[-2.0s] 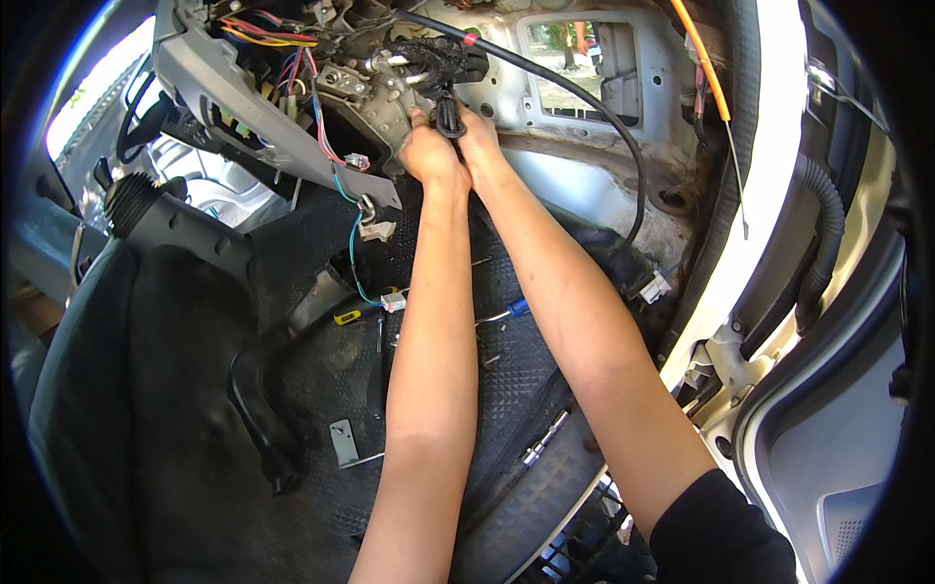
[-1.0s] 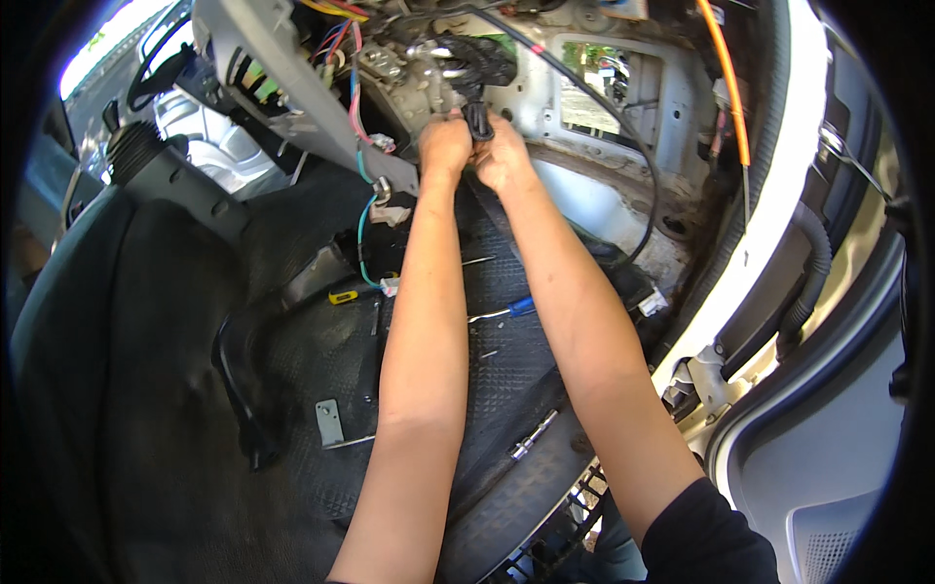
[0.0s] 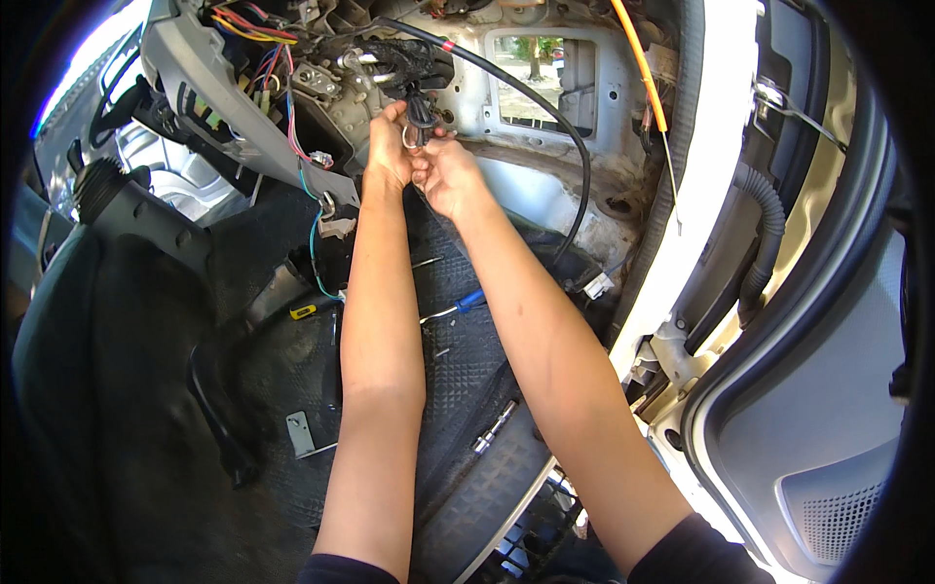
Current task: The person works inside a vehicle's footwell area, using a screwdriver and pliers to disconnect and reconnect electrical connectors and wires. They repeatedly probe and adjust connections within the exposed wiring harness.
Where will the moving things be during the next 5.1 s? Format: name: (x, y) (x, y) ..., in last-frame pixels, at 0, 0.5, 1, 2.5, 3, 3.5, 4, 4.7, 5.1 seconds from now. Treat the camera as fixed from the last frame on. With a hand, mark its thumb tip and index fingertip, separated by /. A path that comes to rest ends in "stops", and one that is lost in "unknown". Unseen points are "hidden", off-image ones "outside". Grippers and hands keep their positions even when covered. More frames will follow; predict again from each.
black wiring harness connector: (419, 114) (435, 107) (432, 103) (440, 107) (430, 109) (409, 110) (405, 112) (407, 105) (406, 99)
left hand: (402, 104)/(438, 107) (412, 99)/(447, 114) (417, 95)/(448, 112) (423, 93)/(447, 89) (417, 94)/(436, 87) (401, 95)/(430, 96) (405, 95)/(430, 97) (411, 92)/(426, 92) (408, 88)/(427, 85)
right hand: (420, 140)/(416, 134) (439, 119)/(424, 137) (435, 112)/(423, 135) (447, 112)/(432, 114) (438, 123)/(429, 109) (421, 133)/(412, 135) (418, 129)/(405, 132) (430, 115)/(418, 116) (427, 109)/(418, 107)

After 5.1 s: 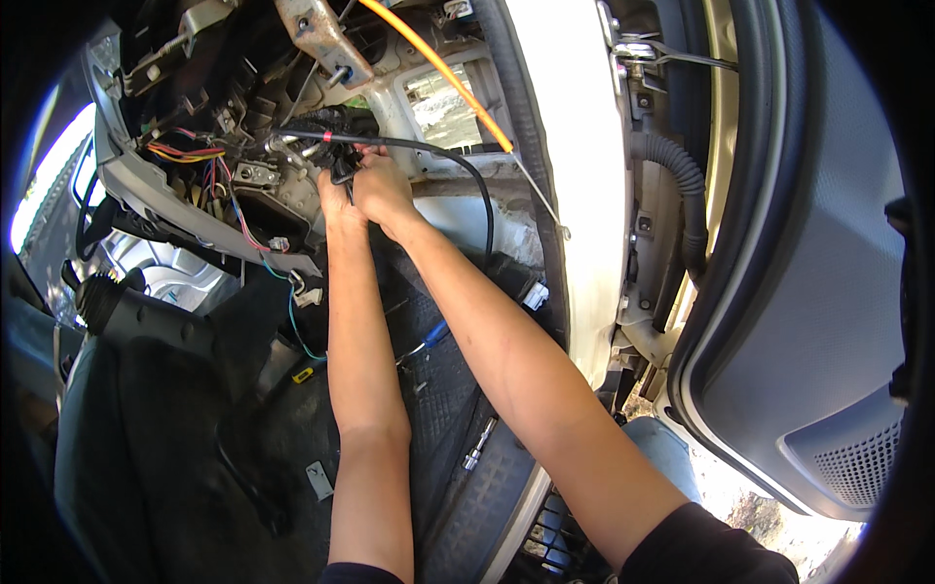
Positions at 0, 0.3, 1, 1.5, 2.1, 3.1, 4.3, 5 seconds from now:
yellow and black screwdriver: (304, 375) (304, 375) (363, 282) (414, 237) (469, 192) (364, 227) (326, 241) (336, 235)
black wiring harness connector: (342, 164) (350, 173) (343, 188) (334, 188) (334, 184) (335, 196) (349, 194) (345, 195)
left hand: (342, 152)/(356, 146) (342, 164)/(358, 146) (336, 174)/(366, 159) (327, 168)/(351, 164) (319, 177)/(352, 161) (308, 201)/(344, 201) (317, 207)/(331, 195) (315, 211)/(327, 196)
right hand: (361, 169)/(355, 167) (378, 209)/(371, 223) (395, 219)/(408, 220) (344, 136)/(347, 139) (373, 200)/(381, 193) (399, 221)/(411, 216) (374, 221)/(381, 217) (376, 223)/(377, 215)

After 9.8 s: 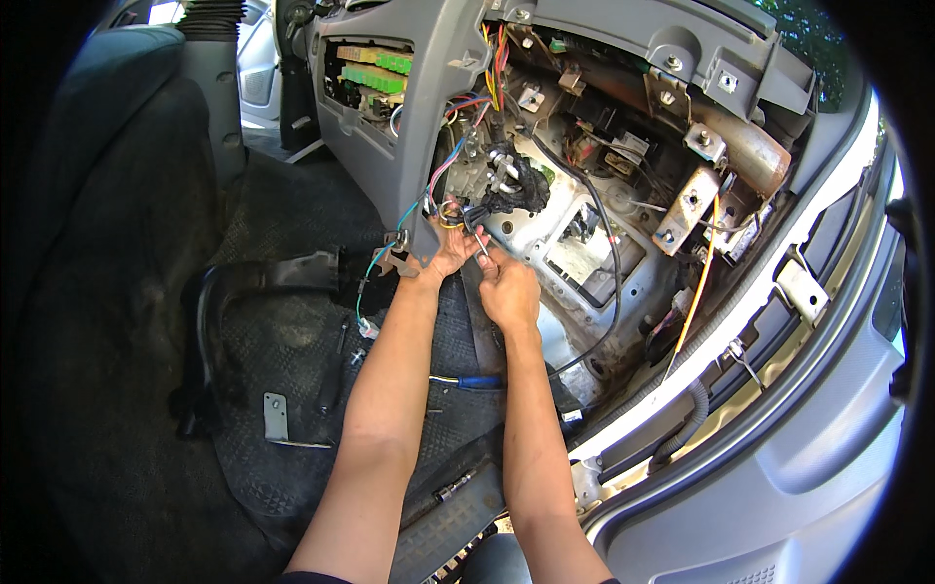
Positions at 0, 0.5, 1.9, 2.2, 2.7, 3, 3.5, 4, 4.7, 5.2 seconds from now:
yellow and black screwdriver: (482, 245) (487, 249) (487, 243) (488, 245) (489, 239) (501, 258) (495, 266) (487, 253) (490, 248) (492, 245)
black wiring harness connector: (472, 215) (479, 215) (480, 215) (479, 216) (492, 220) (489, 220) (472, 214) (464, 203) (469, 192) (478, 200)
left hand: (443, 203)/(453, 201) (456, 199)/(470, 205) (451, 201)/(468, 196) (442, 200)/(465, 200) (475, 217)/(483, 215) (472, 204)/(483, 220) (456, 204)/(481, 222) (445, 198)/(479, 214) (460, 187)/(479, 202) (462, 184)/(489, 205)
right hand: (487, 261)/(488, 259) (493, 264)/(494, 262) (489, 255)/(490, 253) (489, 255)/(490, 254) (493, 253)/(495, 258) (500, 269)/(502, 271) (502, 283)/(498, 288) (487, 276)/(486, 276) (495, 249)/(491, 253) (481, 270)/(488, 263)

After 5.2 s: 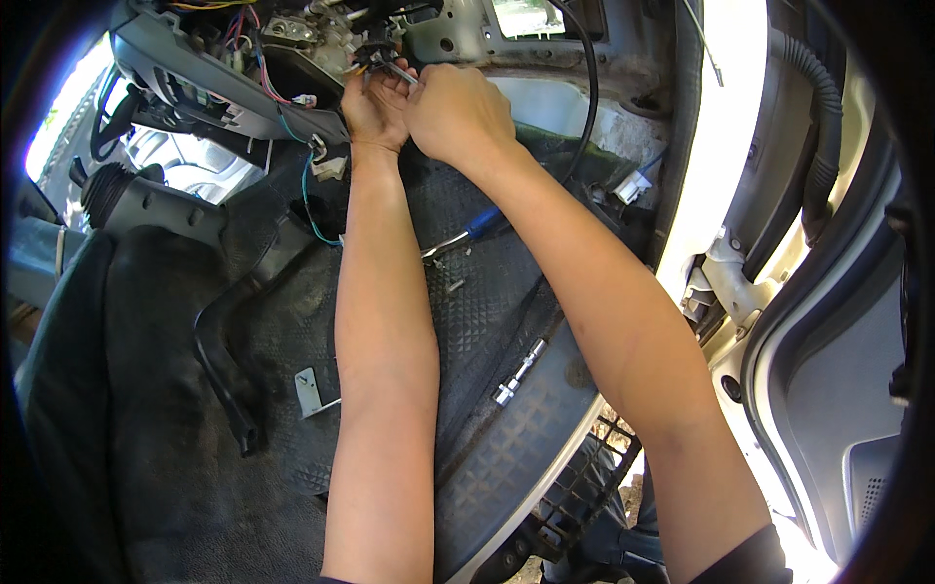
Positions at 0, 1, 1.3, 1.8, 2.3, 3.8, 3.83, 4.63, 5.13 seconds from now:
black wiring harness connector: (375, 54) (400, 67) (410, 64) (405, 64) stops
left hand: (343, 59)/(393, 47) (375, 66)/(398, 61) (383, 66)/(405, 54) (377, 67)/(400, 60) (377, 60)/(398, 53) stops
right hand: (413, 105)/(427, 92) (423, 93)/(434, 94) stops

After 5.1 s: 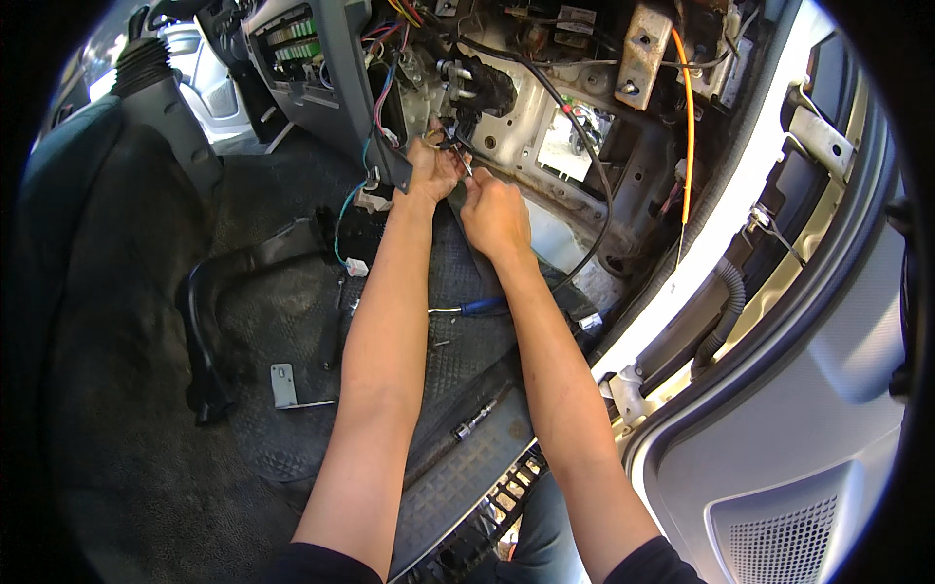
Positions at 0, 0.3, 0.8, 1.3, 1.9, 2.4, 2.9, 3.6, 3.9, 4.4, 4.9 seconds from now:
yellow and black screwdriver: (469, 171) (483, 189) hidden hidden (498, 257) (498, 257) (498, 257) hidden hidden hidden hidden
black wiring harness connector: (456, 134) (470, 137) (474, 126) (470, 121) (472, 124) (473, 118) (467, 136) (465, 139) (455, 135) (440, 125) (437, 121)
left hand: (440, 125)/(444, 125) (446, 126)/(464, 133) (444, 130)/(460, 134) (449, 128)/(459, 130) (458, 122)/(460, 123) (463, 118)/(462, 113) (460, 118)/(469, 118) (433, 122)/(450, 121) (424, 112)/(449, 119) (408, 102)/(441, 111) (400, 100)/(425, 99)
right hand: (473, 182)/(476, 184) (484, 199)/(489, 205) (447, 145)/(459, 148) (448, 130)/(465, 149) (456, 138)/(470, 155) (457, 134)/(477, 149) (463, 142)/(476, 144) (478, 187)/(482, 176) (476, 190)/(479, 180) (469, 181)/(473, 175) (427, 124)/(439, 121)

